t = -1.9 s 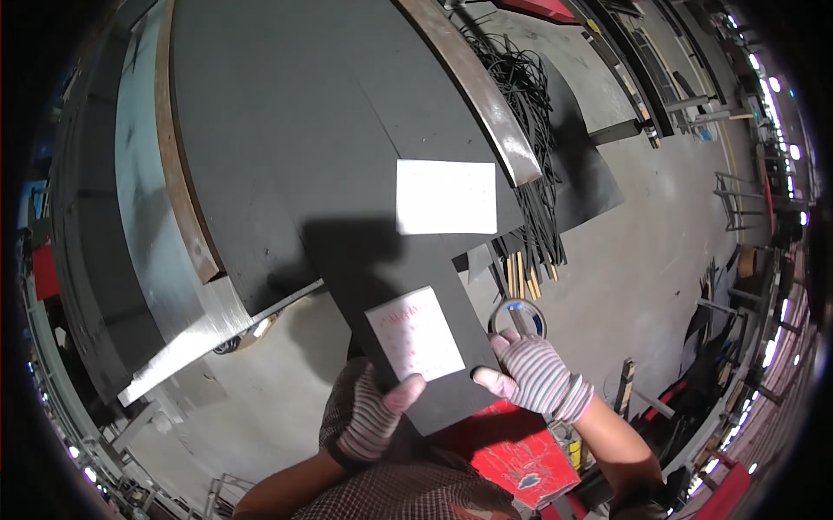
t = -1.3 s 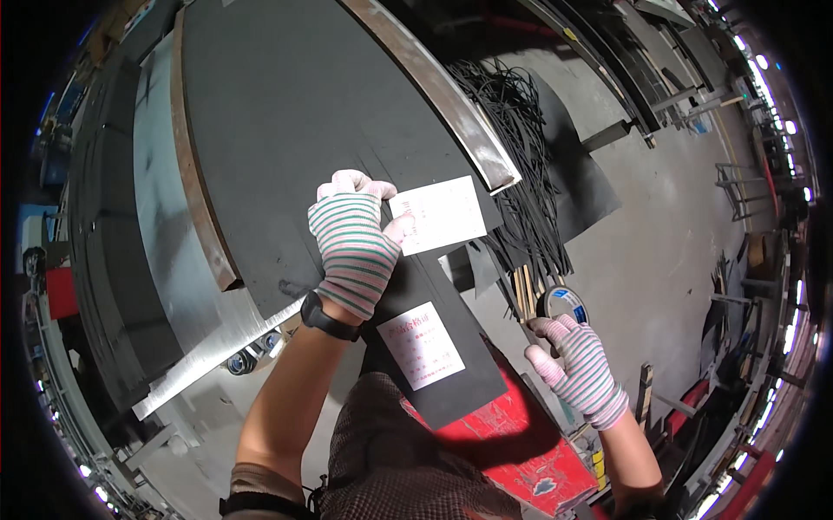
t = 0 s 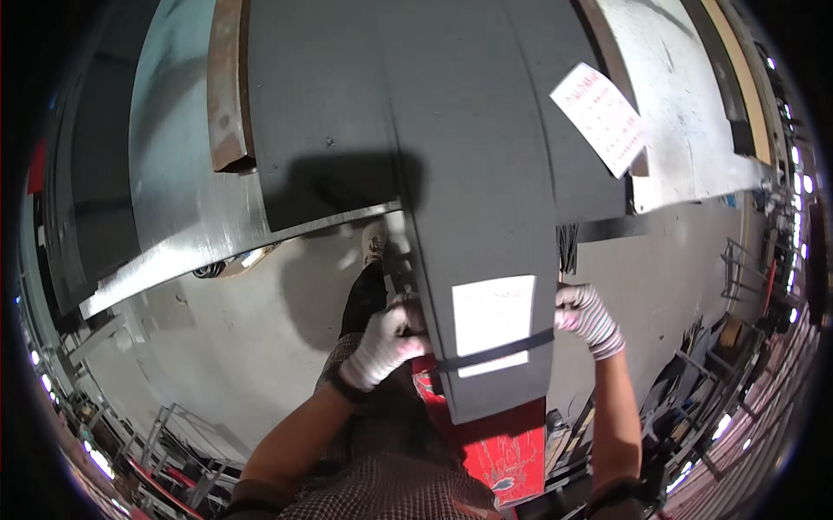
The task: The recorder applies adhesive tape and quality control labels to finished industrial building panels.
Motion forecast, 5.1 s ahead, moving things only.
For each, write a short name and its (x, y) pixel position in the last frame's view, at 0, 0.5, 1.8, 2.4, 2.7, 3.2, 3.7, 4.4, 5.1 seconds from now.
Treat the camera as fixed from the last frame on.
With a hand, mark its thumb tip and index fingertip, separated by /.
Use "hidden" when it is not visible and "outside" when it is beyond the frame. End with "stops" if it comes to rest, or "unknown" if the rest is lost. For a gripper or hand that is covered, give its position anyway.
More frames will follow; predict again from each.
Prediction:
white quality label with red print: (493, 324) (493, 324) (501, 469) (501, 469) (501, 469) (501, 469) (501, 469) (514, 509) (511, 509)
roll of black tape: (439, 349) (390, 321) (555, 285) (582, 288) (531, 327) (429, 390) (558, 298) (561, 269) hidden
bundle of dark gray foam strips: (471, 182) (471, 182) (471, 244) (459, 231) (459, 231) (459, 231) (454, 246) (450, 262) (483, 271)
left hand: (411, 333)/(413, 319) (395, 324)/(402, 313) (453, 348)/(430, 295) (392, 366)/(389, 357) (473, 314)/(480, 290) (407, 392)/(398, 377) (437, 373)/(444, 335) (448, 348)/(425, 305) (454, 317)/(459, 283)
right hand: (543, 318)/(544, 310) (445, 388)/(518, 324) (520, 327)/(537, 307) (561, 337)/(570, 321) (531, 318)/(535, 304) (440, 385)/(497, 308) (532, 308)/(535, 304) (532, 310)/(549, 276) (540, 322)/(541, 309)

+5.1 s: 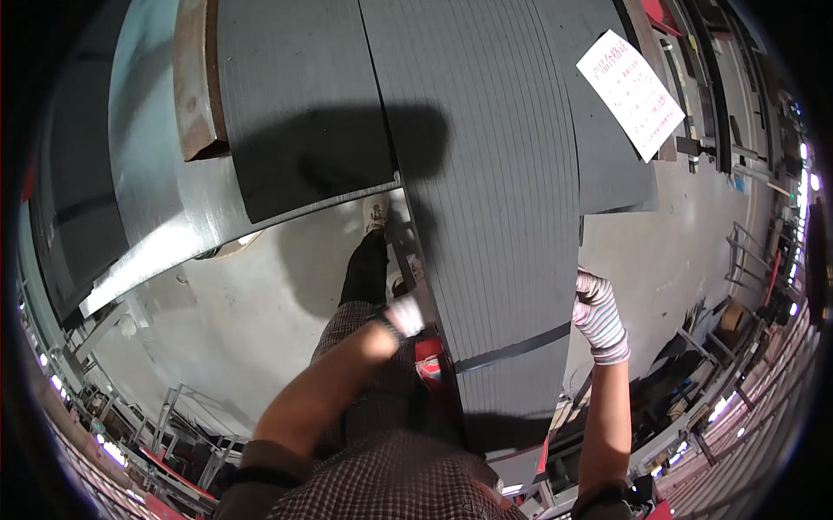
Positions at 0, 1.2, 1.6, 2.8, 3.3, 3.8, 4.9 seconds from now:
white quality label with red print: (512, 490) (512, 490) (522, 502) hidden hidden (581, 503) hidden
roll of black tape: hidden (571, 292) (565, 263) hidden (366, 380) (605, 335) hidden
bundle of dark gray foam strips: (495, 247) (476, 265) (480, 315) (502, 361) (497, 370) (503, 395) (333, 356)
left hand: (464, 294)/(468, 258) (472, 374)/(459, 305) (463, 329)/(458, 286) (464, 253)/(461, 219) (371, 396)/(369, 389) (518, 287)/(528, 257) (236, 338)/(305, 309)
right hand: (553, 305)/(554, 290) (546, 297)/(546, 295) (519, 291)/(530, 263) (524, 368)/(589, 313) (445, 369)/(501, 314) (541, 373)/(555, 359) (425, 500)/(454, 470)

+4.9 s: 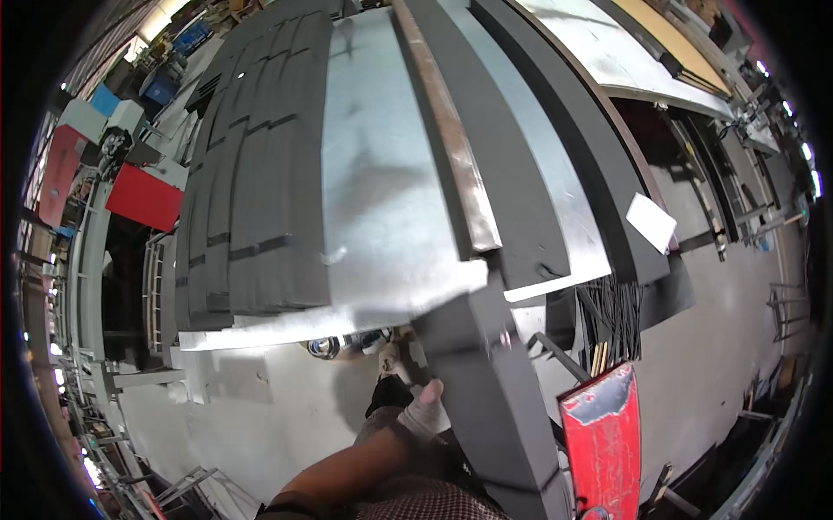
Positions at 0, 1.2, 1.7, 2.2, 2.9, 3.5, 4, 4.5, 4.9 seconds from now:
bundle of dark gray foam strips: (495, 409) (313, 147) stops
bundle of dark gray foam strips: (492, 143) (492, 143) (492, 143) (492, 143) (473, 105) (504, 111) (512, 114) (519, 123) (519, 127)
long rusty metal bar: (449, 123) (449, 123) (449, 123) (449, 123) (437, 97) (469, 101) (475, 101) (486, 104) (489, 102)
long knife with brown handle: hidden hidden (238, 253) (661, 232) (622, 143) (621, 131) (619, 131) (617, 127) (608, 105)
stack of white paper labels: hidden (184, 264) (163, 244) hidden hidden hidden hidden hidden hidden
left hand: (432, 384)/(479, 374) (212, 288)/(212, 281) (217, 285)/(214, 275) (501, 214)/(469, 178) (477, 166)/(434, 133) (513, 172)/(466, 141) (519, 171)/(470, 138) (521, 164)/(481, 129) (516, 135)/(479, 113)
right hand: outside/(577, 506) (278, 255)/(256, 228) (335, 375)/(334, 322) (635, 276)/(628, 266) (610, 165)/(622, 162) (611, 158)/(616, 152) (610, 161)/(615, 153) (608, 152)/(615, 154) (599, 131)/(606, 134)

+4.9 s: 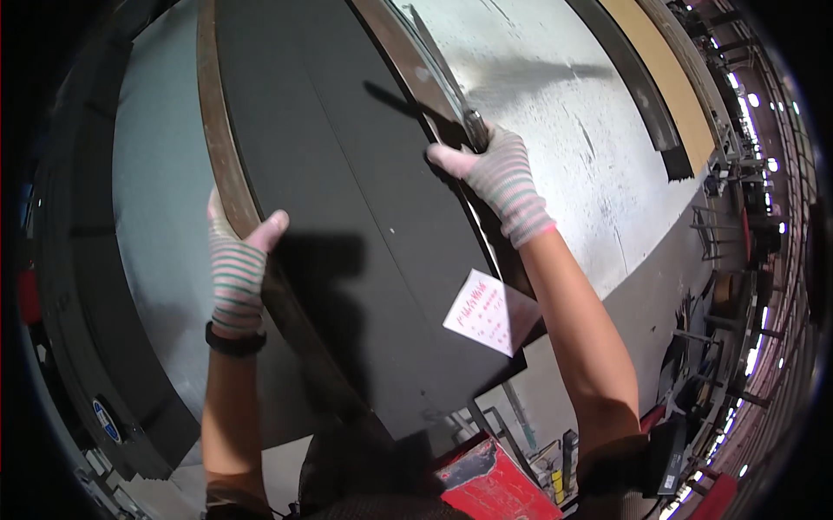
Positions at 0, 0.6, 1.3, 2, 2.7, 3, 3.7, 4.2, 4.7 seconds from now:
white quality label with red print: (491, 312) (491, 312) (491, 312) (491, 312) (491, 312) (491, 312) (491, 312) (482, 289) (420, 341)
bundle of dark gray foam strips: (299, 175) (335, 196) stops
long rusty metal bar: (229, 175) (246, 213) stops
long knife with brown handle: (458, 94) (510, 418) (482, 397) (475, 386) (447, 360) (438, 362) (486, 393) (576, 406) (255, 413)
left hand: (281, 215)/(233, 181) (445, 303)/(459, 240) (445, 297)/(426, 212) (447, 327)/(431, 213) (431, 319)/(430, 205) (416, 312)/(409, 194) (406, 306)/(404, 186) (458, 296)/(445, 262) (339, 331)/(322, 283)
right hand: (435, 153)/(455, 141) (528, 451)/(528, 426) (505, 425)/(498, 387) (491, 401)/(486, 404) (447, 381)/(452, 378) (452, 378)/(452, 376) (481, 399)/(482, 399) (544, 418)/(542, 426) (281, 443)/(282, 418)

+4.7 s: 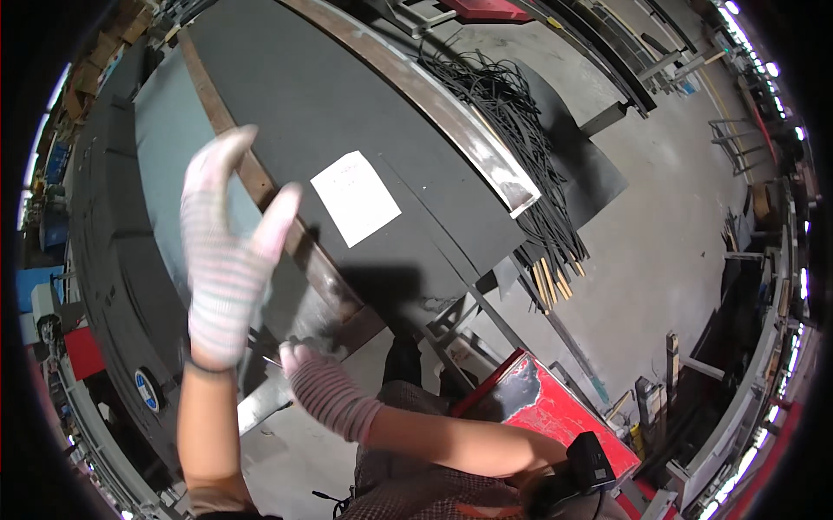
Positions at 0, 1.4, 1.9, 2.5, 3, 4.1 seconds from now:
white quality label with red print: (355, 198) (370, 246) (419, 266) (466, 300) (448, 317) (452, 322)
roll of black tape: (148, 389) (148, 389) (148, 389) (148, 389) (148, 389) (543, 373)
bundle of dark gray foam strips: (299, 130) (309, 162) (303, 140) (325, 139) (300, 153) (334, 225)
long knife with brown handle: (277, 363) (236, 329) stops
left hand: (287, 200)/(257, 150) (408, 355)/(398, 341) (426, 345)/(413, 332) (465, 384)/(441, 370) (457, 393)/(417, 373) (463, 438)/(438, 395)
right hand: (301, 388)/(301, 363) (479, 310)/(478, 303) (499, 307)/(494, 316) (533, 353)/(526, 335) (523, 358)/(524, 350) (512, 436)/(519, 399)

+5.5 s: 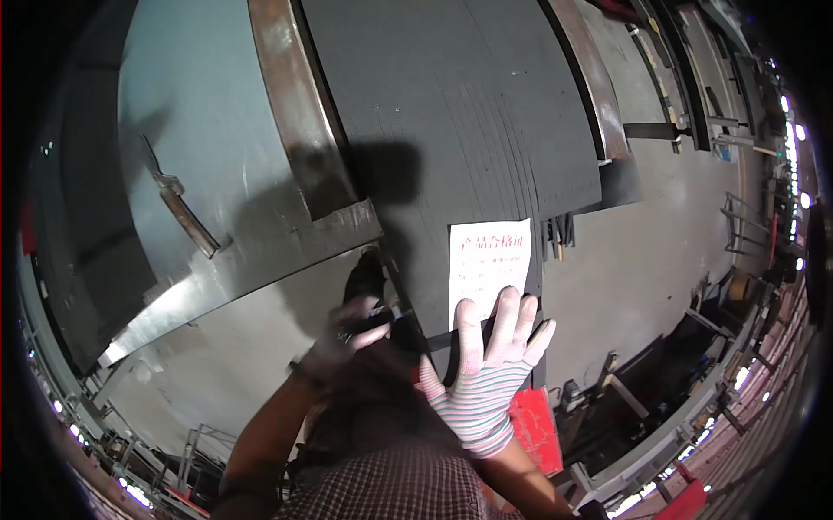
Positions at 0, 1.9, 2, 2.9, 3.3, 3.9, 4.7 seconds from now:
roll of black tape: (368, 321) (556, 349) (555, 347) outside (499, 60) (462, 51) (462, 51)
bundle of dark gray foam strips: (429, 104) (440, 110) (438, 109) (400, 84) stops
left hand: (394, 325)/(399, 308) (495, 358)/(454, 320) (497, 361)/(456, 319) (534, 318)/(531, 316) (521, 334)/(522, 319) (469, 370)/(471, 356) (402, 259)/(408, 252)
right hand: (434, 360)/(474, 300) (574, 315)/(572, 301) (573, 313)/(571, 299) outside/(479, 491) (488, 146)/(444, 43) (428, 375)/(500, 305) unknown

